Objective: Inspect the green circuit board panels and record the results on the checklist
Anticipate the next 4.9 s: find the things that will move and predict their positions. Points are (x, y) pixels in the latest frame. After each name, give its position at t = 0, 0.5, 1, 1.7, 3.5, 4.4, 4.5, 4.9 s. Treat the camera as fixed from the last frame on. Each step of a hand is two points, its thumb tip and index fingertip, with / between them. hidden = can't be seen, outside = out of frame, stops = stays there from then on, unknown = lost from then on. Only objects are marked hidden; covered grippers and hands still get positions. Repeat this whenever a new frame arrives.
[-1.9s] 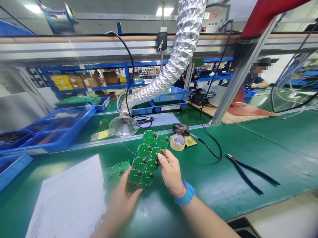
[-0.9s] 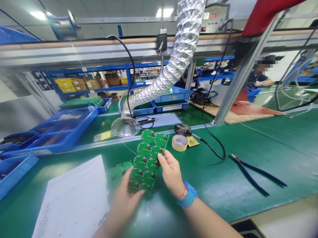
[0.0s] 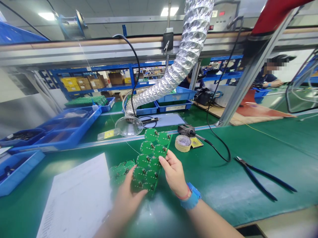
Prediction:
green circuit board panel: (152, 161) (158, 178) (152, 187) (152, 183) (169, 187) stops
green circuit board panel: (126, 178) (126, 178) (126, 178) (126, 178) (137, 180) (140, 164) (138, 164) (136, 165)
left hand: (144, 188)/(135, 165) (136, 180)/(136, 165) (125, 171)/(126, 165) (116, 170)/(119, 166) (120, 159)/(133, 164) (135, 167)/(136, 162) (135, 167)/(135, 164) (136, 168)/(134, 166)
right hand: (160, 156)/(157, 151) (159, 158)/(152, 152) (149, 172)/(142, 162) (152, 165)/(146, 156) (156, 169)/(154, 164) (149, 167)/(155, 172) (149, 168)/(155, 173) (147, 171)/(153, 175)

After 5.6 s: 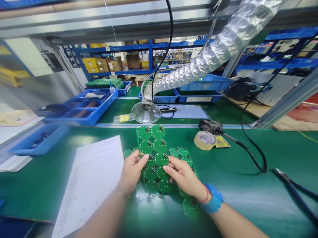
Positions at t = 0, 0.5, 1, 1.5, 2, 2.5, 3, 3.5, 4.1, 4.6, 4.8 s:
green circuit board panel: (155, 159) (157, 161) (160, 156) (163, 155) (159, 154) (158, 152) (153, 148) (151, 148) (158, 137) stops
left hand: (148, 155)/(147, 159) (139, 150)/(140, 148) (149, 156)/(150, 146) (151, 160)/(152, 149) (148, 155)/(149, 146) (147, 155)/(146, 145) (142, 151)/(142, 143) (142, 151)/(141, 141) (153, 161)/(150, 144) (156, 165)/(150, 143) (156, 164)/(150, 143)
right hand: (164, 166)/(171, 173) (167, 165)/(167, 169) (170, 160)/(169, 166) (173, 158)/(182, 168) (171, 165)/(164, 155) (167, 167)/(164, 159) (172, 176)/(163, 152) (168, 177)/(160, 151) (169, 169)/(166, 146) stops

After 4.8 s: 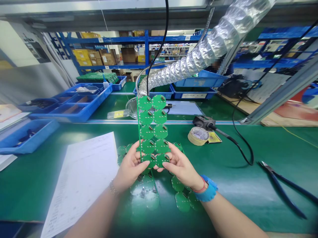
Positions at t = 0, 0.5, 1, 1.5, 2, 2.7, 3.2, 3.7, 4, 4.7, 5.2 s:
green circuit board panel: (154, 132) (155, 133) (155, 132) (145, 140) (152, 148) (149, 150) (145, 160) (143, 162) (143, 163) (141, 165) (143, 166)
left hand: (150, 160)/(144, 139) (149, 162)/(143, 138) (148, 165)/(145, 139) (138, 150)/(137, 136) (143, 153)/(143, 142) (137, 150)/(133, 136) (125, 142)/(119, 135) (127, 143)/(119, 138) (128, 143)/(120, 140) (124, 142)/(120, 142) (124, 143)/(121, 141)
right hand: (163, 163)/(161, 141) (163, 163)/(161, 141) (164, 163)/(162, 140) (161, 169)/(157, 146) (164, 157)/(157, 149) (163, 159)/(158, 150) (160, 163)/(153, 153) (160, 164)/(153, 155) (160, 165)/(153, 157) (160, 170)/(151, 161) (160, 169)/(152, 162)

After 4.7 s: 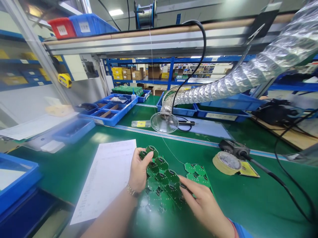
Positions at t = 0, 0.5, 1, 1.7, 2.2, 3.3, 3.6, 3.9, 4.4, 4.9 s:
green circuit board panel: (165, 179) (166, 180) (166, 180) (168, 179) (168, 177) (171, 174) stops
left hand: (152, 152)/(147, 152) (151, 153)/(148, 151) (152, 153)/(149, 152) (148, 150)/(147, 146) (158, 156)/(147, 144) (152, 158)/(145, 142) (147, 154)/(141, 140) (146, 150)/(144, 145) (144, 148)/(149, 156) (164, 161)/(161, 151)
right hand: (183, 189)/(174, 178) (184, 189)/(174, 179) (184, 190)/(174, 177) (186, 185)/(177, 173) (186, 184)/(177, 172) (189, 180)/(183, 167) (189, 181)/(183, 168) (190, 181)/(184, 168) (191, 181)/(185, 168) (189, 181)/(182, 167)

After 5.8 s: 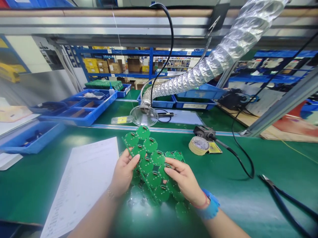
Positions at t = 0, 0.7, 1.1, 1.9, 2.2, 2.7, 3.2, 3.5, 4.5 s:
green circuit board panel: (148, 163) (150, 162) (150, 194) (155, 155) stops
left hand: (140, 155)/(140, 146) (142, 157)/(143, 146) (147, 161)/(161, 172) (153, 167)/(152, 150) stops
right hand: (165, 168)/(159, 157) (166, 165)/(160, 155) (171, 172)/(165, 170) (170, 162)/(166, 155) stops

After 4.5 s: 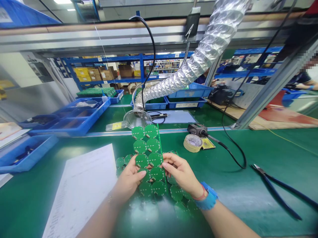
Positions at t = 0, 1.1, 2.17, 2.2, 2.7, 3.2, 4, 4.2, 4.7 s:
green circuit board panel: (149, 159) (180, 183) stops
green circuit board panel: (140, 194) (140, 194) (135, 189) (135, 188) (149, 160) (147, 161) (142, 168) (141, 168) (140, 170)
left hand: (148, 171)/(146, 153) (115, 150)/(120, 155) (114, 150)/(119, 153) (114, 150)/(119, 152) (138, 161)/(141, 152) (136, 161)/(138, 160) (134, 158)/(131, 156) (134, 159)/(131, 158) (137, 160)/(134, 154)
right hand: (163, 163)/(160, 158) (186, 176)/(185, 174) (145, 178)/(150, 182) (145, 176)/(151, 180) (162, 163)/(163, 168) (161, 167)/(160, 172) (157, 174)/(157, 179) (156, 175)/(157, 180) (155, 178)/(154, 182)

